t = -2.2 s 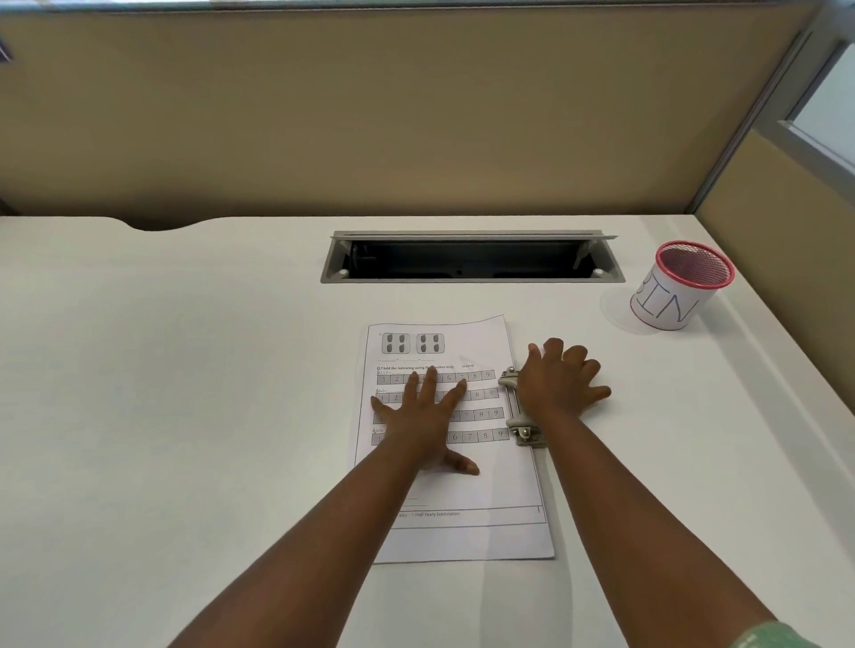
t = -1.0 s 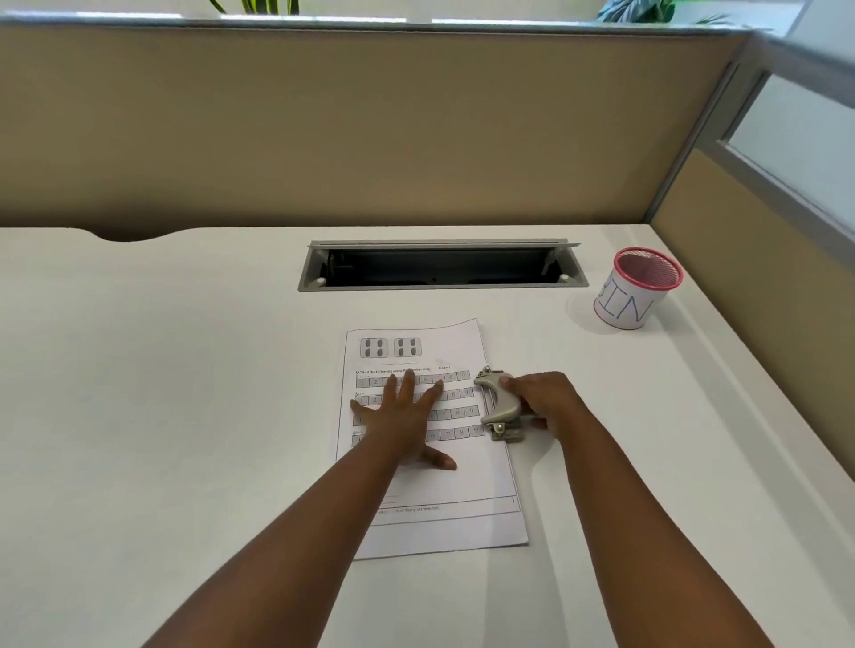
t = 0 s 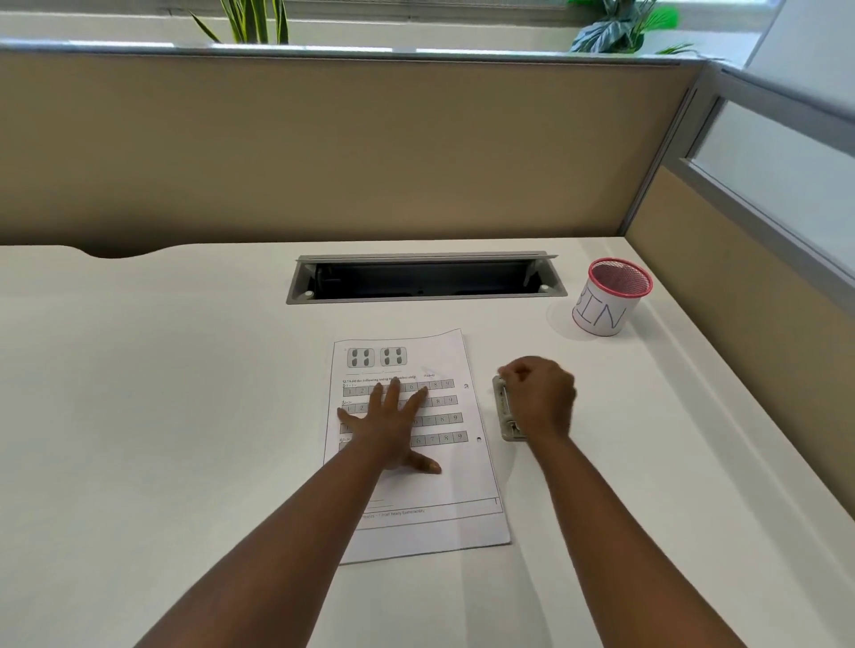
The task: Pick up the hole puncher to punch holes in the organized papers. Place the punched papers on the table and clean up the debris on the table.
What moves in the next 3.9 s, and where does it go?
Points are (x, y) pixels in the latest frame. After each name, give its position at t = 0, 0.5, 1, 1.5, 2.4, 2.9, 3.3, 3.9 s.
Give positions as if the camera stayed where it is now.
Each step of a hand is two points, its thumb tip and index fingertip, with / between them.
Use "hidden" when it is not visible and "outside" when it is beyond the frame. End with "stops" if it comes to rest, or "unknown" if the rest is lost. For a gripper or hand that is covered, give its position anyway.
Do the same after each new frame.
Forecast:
stack of printed worksheets: (412, 444) (414, 442) (414, 436) (403, 407) (397, 323) (373, 328) (326, 306) (233, 314)
left hand: (441, 471)/(423, 383) (441, 469)/(413, 370) (442, 467)/(404, 367) (341, 362)/(350, 365) (345, 332)/(352, 326) (320, 321)/(324, 309) (258, 362)/(264, 352) (166, 360)/(161, 353)
right hand: (511, 367)/(509, 372) (455, 416)/(484, 407) (460, 412)/(462, 413) (462, 396)/(457, 388) (467, 356)/(467, 332) (454, 395)/(451, 378) (406, 374)/(405, 359) (294, 361)/(295, 355)

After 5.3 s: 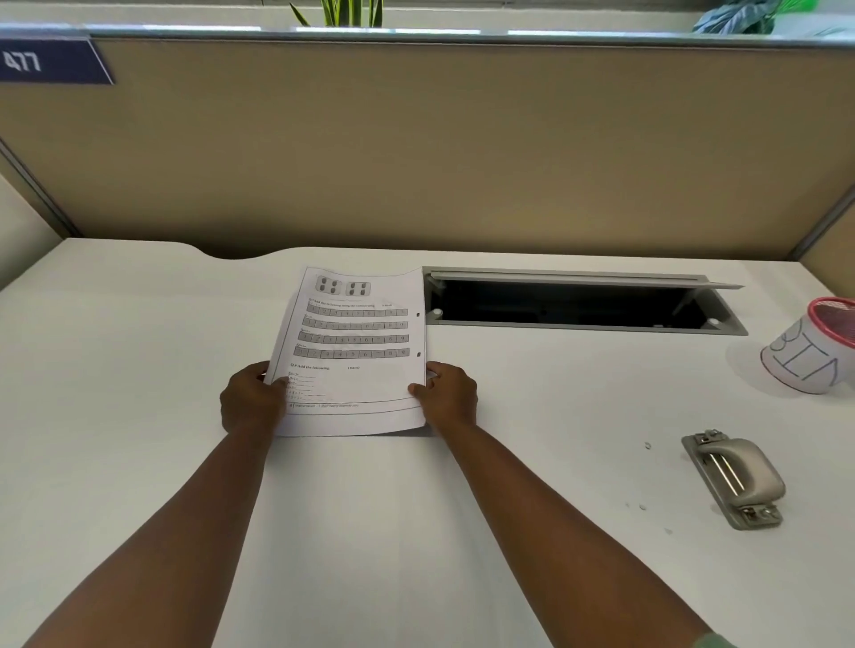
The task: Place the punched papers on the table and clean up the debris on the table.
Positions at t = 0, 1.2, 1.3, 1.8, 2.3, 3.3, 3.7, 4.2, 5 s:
tiny paper punch scraps: (643, 497) (643, 497) (643, 497) hidden hidden (637, 500) (642, 503) (633, 481) hidden
left hand: (284, 378)/(276, 368) (291, 381)/(259, 368) (290, 379)/(262, 367) (350, 383)/(334, 350) (485, 466)/(492, 426) (563, 537)/(499, 436) (566, 533)/(502, 441) (565, 535)/(504, 457) (610, 529)/(508, 441)
right hand: (413, 385)/(420, 375) (413, 387)/(427, 386) (414, 383)/(433, 375) (633, 422)/(617, 401) (647, 448)/(635, 454) (663, 507)/(649, 490) (671, 522)/(665, 510) (643, 501)/(627, 476) (646, 501)/(617, 490)

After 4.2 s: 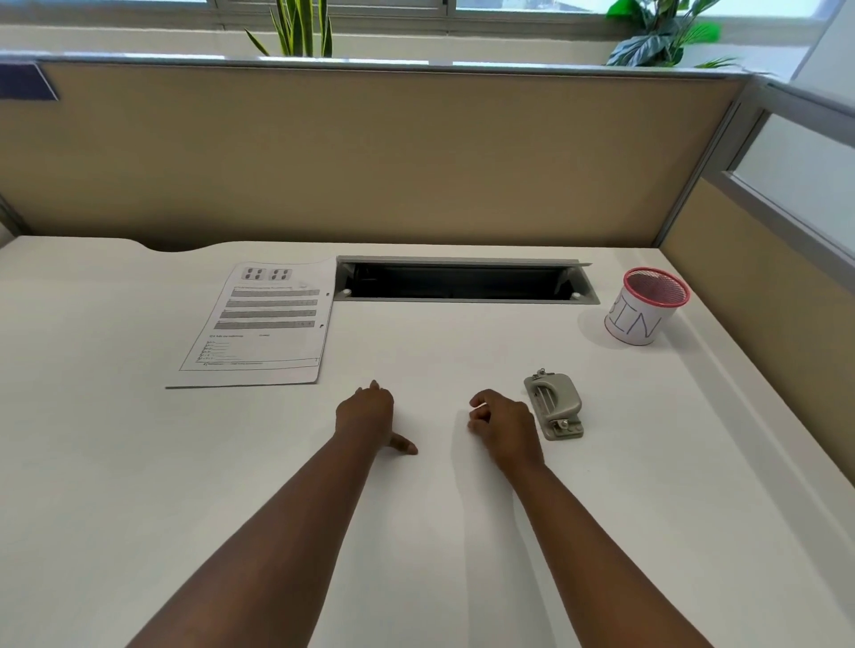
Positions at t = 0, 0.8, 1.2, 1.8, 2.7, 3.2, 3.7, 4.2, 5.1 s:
tiny paper punch scraps: (477, 410) hidden hidden hidden hidden hidden (666, 292) (664, 286) hidden
left hand: (414, 449)/(377, 397) (431, 432)/(380, 383) (415, 441)/(379, 385) (413, 443)/(380, 386) (407, 447)/(379, 389) (461, 418)/(422, 368) (501, 374)/(459, 341) (491, 374)/(462, 339) (491, 375)/(462, 340)
right hand: (479, 423)/(471, 406) (480, 421)/(463, 417) (492, 414)/(494, 407) (488, 425)/(477, 417) (519, 413)/(525, 405) (584, 372)/(593, 363) (665, 292)/(666, 281) (669, 284)/(666, 275) (665, 283)/(663, 276)

